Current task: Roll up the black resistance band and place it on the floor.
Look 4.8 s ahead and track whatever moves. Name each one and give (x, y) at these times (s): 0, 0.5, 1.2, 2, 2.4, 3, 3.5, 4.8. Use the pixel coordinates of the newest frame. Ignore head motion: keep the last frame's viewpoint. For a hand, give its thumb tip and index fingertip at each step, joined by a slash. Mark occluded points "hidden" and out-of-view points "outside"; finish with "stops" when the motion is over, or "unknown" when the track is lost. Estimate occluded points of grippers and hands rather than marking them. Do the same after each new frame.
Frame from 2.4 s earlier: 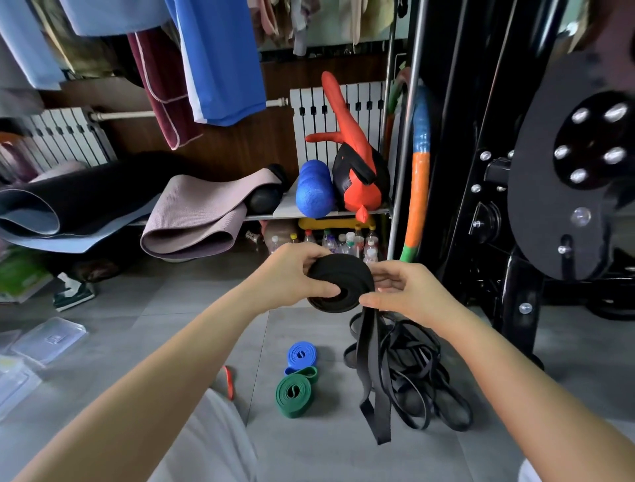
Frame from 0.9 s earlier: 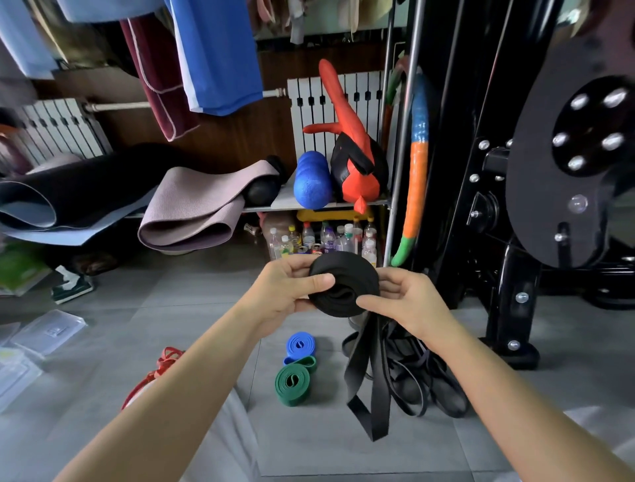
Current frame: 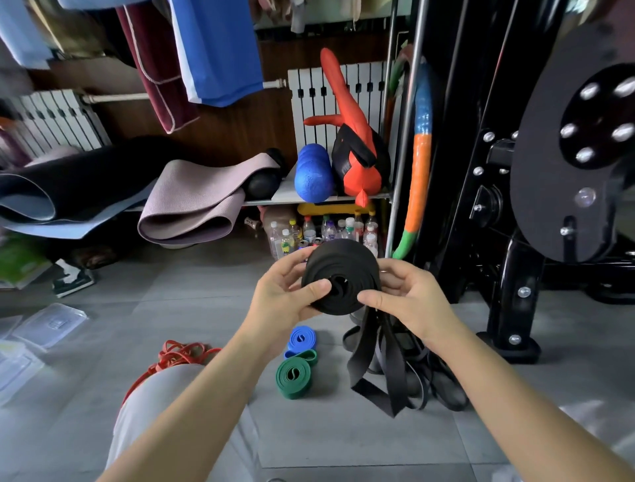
black resistance band: (341, 277) (340, 306) (277, 241) (241, 281) (252, 284) (330, 329) (333, 315) (348, 283)
left hand: (331, 286)/(321, 250) (340, 307)/(365, 261) (271, 247)/(277, 198) (238, 283)/(243, 243) (249, 286)/(255, 246) (326, 331)/(339, 290) (329, 323)/(329, 287) (329, 288)/(328, 246)
right hand: (358, 301)/(360, 269) (352, 312)/(350, 277) (399, 359)/(405, 359) (451, 330)/(446, 329) (438, 366)/(448, 366) (344, 340)/(345, 312) (352, 320)/(349, 296) (377, 327)/(372, 296)

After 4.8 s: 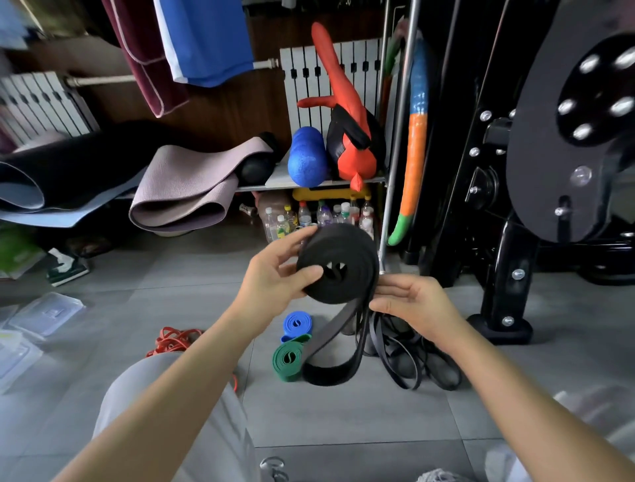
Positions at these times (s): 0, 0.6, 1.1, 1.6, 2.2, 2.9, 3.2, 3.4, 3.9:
black resistance band: (338, 265) (335, 251) (340, 262) (341, 287) (335, 285) (345, 302) (339, 297) (337, 285) (341, 283)
left hand: (318, 271)/(316, 228) (318, 262)/(306, 217) (328, 273)/(314, 236) (335, 291)/(337, 268) (322, 286)/(337, 247) (344, 312)/(366, 256) (328, 296)/(342, 253) (322, 287)/(324, 241) (333, 285)/(315, 256)
right hand: (368, 310)/(363, 279) (359, 278)/(364, 248) (361, 279)/(360, 255) (356, 297)/(352, 263) (364, 315)/(362, 280) (356, 301)/(351, 276) (370, 315)/(362, 280) (372, 299)/(369, 276) (375, 286)/(367, 250)

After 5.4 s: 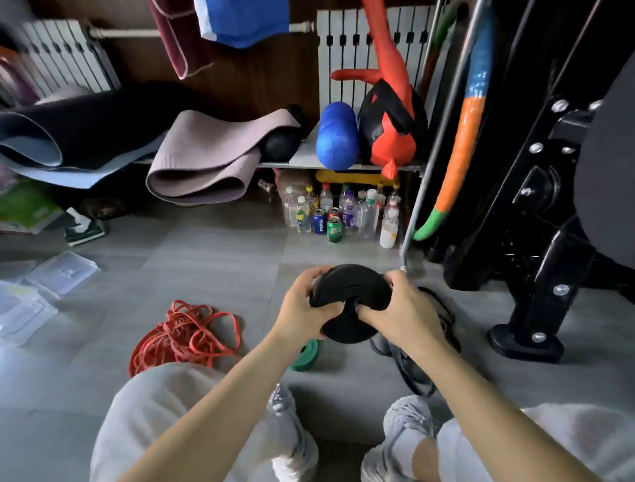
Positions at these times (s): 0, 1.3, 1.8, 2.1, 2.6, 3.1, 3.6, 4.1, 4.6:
black resistance band: (350, 301) (321, 388) (323, 380) (324, 373) (323, 383) stops
black resistance band: hidden (397, 323) (397, 323) (401, 336) (420, 308) (453, 260) (455, 242) (458, 257) (470, 186)
left hand: (338, 305)/(333, 271) (310, 379)/(299, 371) (316, 377)/(305, 369) (335, 369)/(322, 361) (420, 314)/(414, 309) (474, 240)/(483, 235) (461, 159)/(469, 159) (354, 206)/(358, 207) (424, 221)/(414, 196)
right hand: (355, 305)/(380, 285) (324, 381)/(341, 373) (403, 363)/(414, 341) (411, 348)/(417, 349) (434, 290)/(436, 305) (430, 299)/(438, 274) (404, 320)/(412, 278) (507, 267)/(498, 269) (520, 110)/(502, 76)

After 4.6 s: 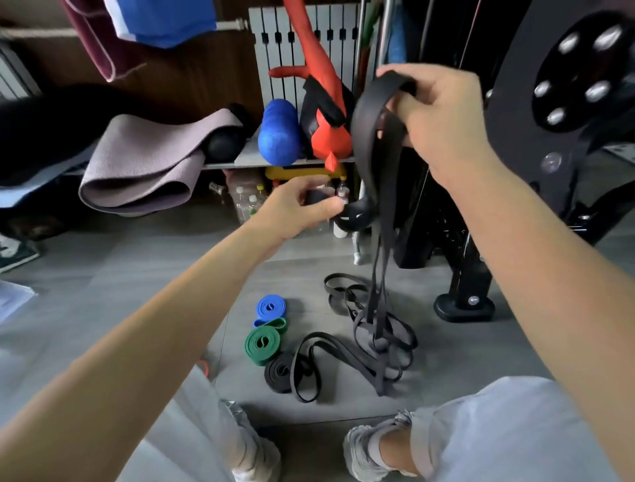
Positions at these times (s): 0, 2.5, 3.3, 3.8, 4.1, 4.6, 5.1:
black resistance band: (379, 169) hidden (364, 151) (335, 175) (411, 176) (358, 244) (300, 259)

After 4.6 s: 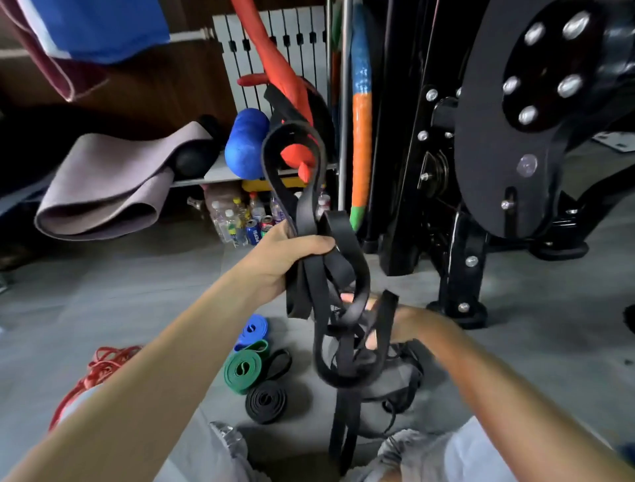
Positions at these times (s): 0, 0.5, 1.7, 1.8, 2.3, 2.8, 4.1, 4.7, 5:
black resistance band: (322, 268) (259, 290) (324, 344) (324, 362) (327, 385) (333, 459) (245, 235) (267, 323) (265, 339)
black resistance band: (395, 386) (395, 386) (425, 311) (424, 302) (397, 339) (357, 406) stops
left hand: (334, 249)/(339, 237) (269, 270)/(268, 266) (341, 359)/(339, 354) (341, 375)/(340, 365) (344, 401)/(334, 394) (326, 416)/(336, 401) (229, 229)/(232, 206) (275, 347)/(270, 304) (265, 354)/(255, 342)
right hand: (371, 339)/(347, 330) (357, 410)/(361, 371) (469, 257)/(464, 241) (463, 254)/(460, 239) (410, 284)/(407, 265) (318, 371)/(313, 355) (255, 270)/(250, 249) (266, 342)/(265, 320) (267, 363)/(268, 322)

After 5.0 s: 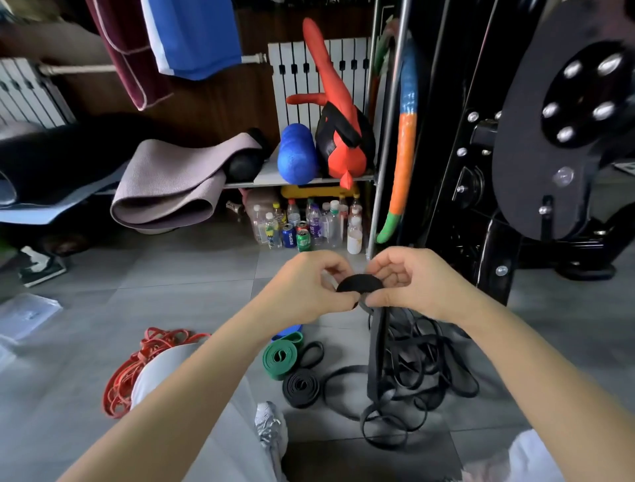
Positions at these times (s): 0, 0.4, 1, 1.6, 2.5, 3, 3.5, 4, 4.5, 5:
black resistance band: (360, 286) (353, 285) (359, 291) (363, 297) (374, 240) (378, 202) (377, 227) (369, 212) (368, 247) (375, 229)
left hand: (359, 298)/(355, 286) (342, 293)/(344, 279) (354, 301)/(358, 285) (358, 305)/(364, 276) (371, 248)/(376, 226) (370, 210)/(373, 196) (370, 232)/(379, 215) (365, 214)/(371, 209) (362, 251)/(369, 236) (371, 239)/(372, 228)
right hand: (360, 306)/(362, 274) (358, 306)/(353, 289) (358, 308)/(360, 287) (362, 307)/(356, 293) (374, 255)/(366, 245) (383, 216)/(383, 200) (376, 236)/(374, 223) (378, 227)/(374, 214) (375, 256)/(371, 241) (379, 240)/(382, 226)

